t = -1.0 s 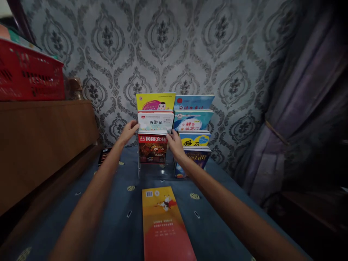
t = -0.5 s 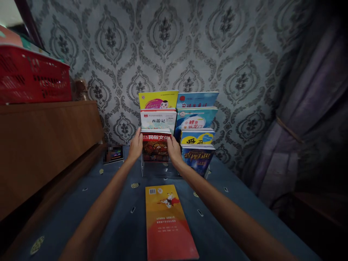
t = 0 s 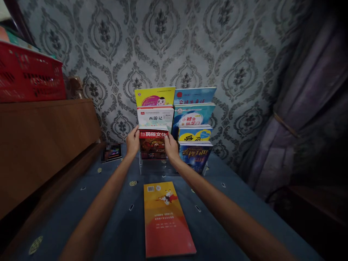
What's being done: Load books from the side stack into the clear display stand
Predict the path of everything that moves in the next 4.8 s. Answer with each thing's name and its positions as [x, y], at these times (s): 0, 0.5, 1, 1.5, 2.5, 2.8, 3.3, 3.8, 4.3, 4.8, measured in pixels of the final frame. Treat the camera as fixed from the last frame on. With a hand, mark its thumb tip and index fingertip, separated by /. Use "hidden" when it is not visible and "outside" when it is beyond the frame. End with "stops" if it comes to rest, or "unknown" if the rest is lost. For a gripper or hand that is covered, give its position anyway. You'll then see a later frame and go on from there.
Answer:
orange and yellow paperback book: [165, 213] [165, 216] [167, 218] [174, 219] [177, 218] [176, 218] [173, 218] [169, 218] [164, 219] [165, 219]
left hand: [138, 130]/[140, 125] [147, 183]/[150, 177] [149, 194]/[151, 184] [166, 206]/[165, 190] [184, 247]/[195, 240] [185, 254]/[195, 247] [172, 219]/[178, 207] [152, 191]/[155, 183] stops
right hand: [165, 135]/[163, 130] [151, 203]/[144, 190] [166, 195]/[161, 186] [171, 184]/[164, 179] [170, 188]/[164, 183] [170, 188]/[163, 183] [173, 186]/[164, 183] [164, 198]/[159, 188] [140, 246]/[137, 219] outside/[145, 234]

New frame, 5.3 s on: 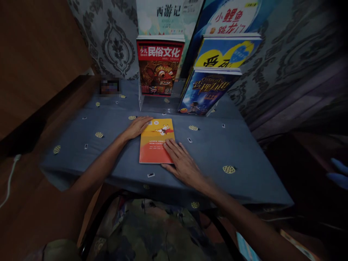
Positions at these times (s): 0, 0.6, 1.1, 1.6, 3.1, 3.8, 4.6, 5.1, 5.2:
orange and yellow paperback book: [158, 139] [163, 168] [166, 147] [165, 122] [164, 135] stops
left hand: [149, 122]/[154, 119] [151, 144]/[159, 139] [143, 129]/[159, 138] [141, 112]/[152, 112] [155, 125]/[156, 118] [166, 124]/[168, 119] [177, 124]/[181, 119] [177, 127]/[182, 125] [177, 129]/[182, 127]
right hand: [162, 164]/[161, 142] [181, 192]/[167, 179] [181, 150]/[176, 145] [183, 108]/[176, 107] [182, 122]/[179, 118] [183, 122]/[181, 117] stops

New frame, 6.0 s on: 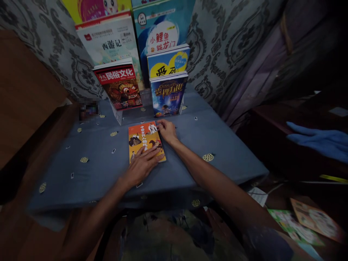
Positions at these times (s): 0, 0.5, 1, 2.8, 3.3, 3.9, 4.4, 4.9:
orange and yellow paperback book: [146, 143] [143, 136] [141, 138] [144, 137] stops
left hand: [157, 162]/[165, 156] [153, 153]/[162, 148] [152, 159]/[158, 151] [132, 134]/[135, 132] [133, 130]/[135, 128] stops
right hand: [159, 125]/[154, 122] [157, 126]/[152, 123] [154, 137]/[148, 136] unknown

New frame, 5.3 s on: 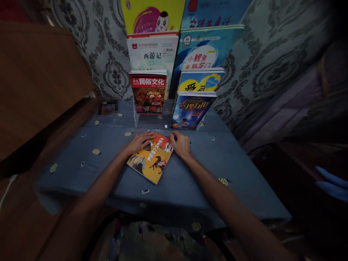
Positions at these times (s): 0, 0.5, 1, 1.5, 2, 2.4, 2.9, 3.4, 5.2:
orange and yellow paperback book: [152, 156] [147, 158] [151, 160] [155, 159] [155, 159] [151, 160] [151, 161] [150, 161] [160, 152]
left hand: [150, 140]/[156, 137] [155, 144]/[159, 140] [158, 148]/[166, 145] [162, 150]/[163, 147] [160, 150]/[163, 146] [171, 169]/[178, 161] [166, 161]/[174, 156] [148, 147]/[148, 143] [149, 129]/[156, 135]
right hand: [171, 135]/[168, 134] [171, 139]/[168, 142] [169, 139]/[167, 141] [162, 144]/[160, 142] unknown

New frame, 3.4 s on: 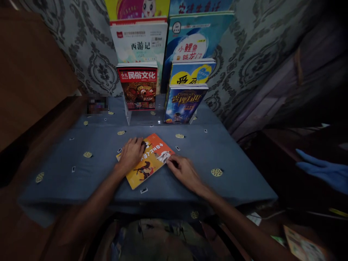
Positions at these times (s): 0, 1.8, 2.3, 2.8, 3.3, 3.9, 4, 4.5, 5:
orange and yellow paperback book: [146, 159] [156, 149] [152, 114] [158, 160] [157, 160] [156, 159] [157, 161] [155, 159] [154, 160]
left hand: [143, 145]/[143, 140] [143, 126]/[151, 132] [137, 98]/[144, 105] [146, 182]/[157, 169] [146, 181]/[157, 169] [144, 194]/[154, 171] [147, 203]/[156, 173] [159, 153]/[157, 139] [158, 152]/[158, 140]
right hand: [167, 160]/[168, 165] [164, 141]/[169, 131] [169, 107]/[167, 104] [177, 175]/[165, 169] [139, 148]/[137, 138] [154, 145]/[153, 134] [154, 145]/[153, 135] [158, 142]/[156, 133] [158, 171]/[158, 154]

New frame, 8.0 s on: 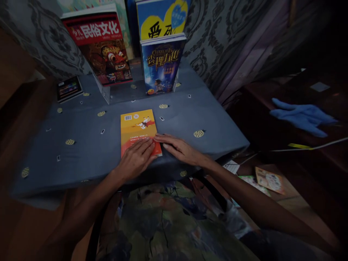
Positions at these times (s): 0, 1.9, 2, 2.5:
orange and yellow paperback book: [140, 135] [135, 106] [135, 107] [135, 122]
right hand: [163, 146]/[152, 139] [153, 86]/[147, 98] [149, 77]/[146, 92] [141, 92]/[141, 103]

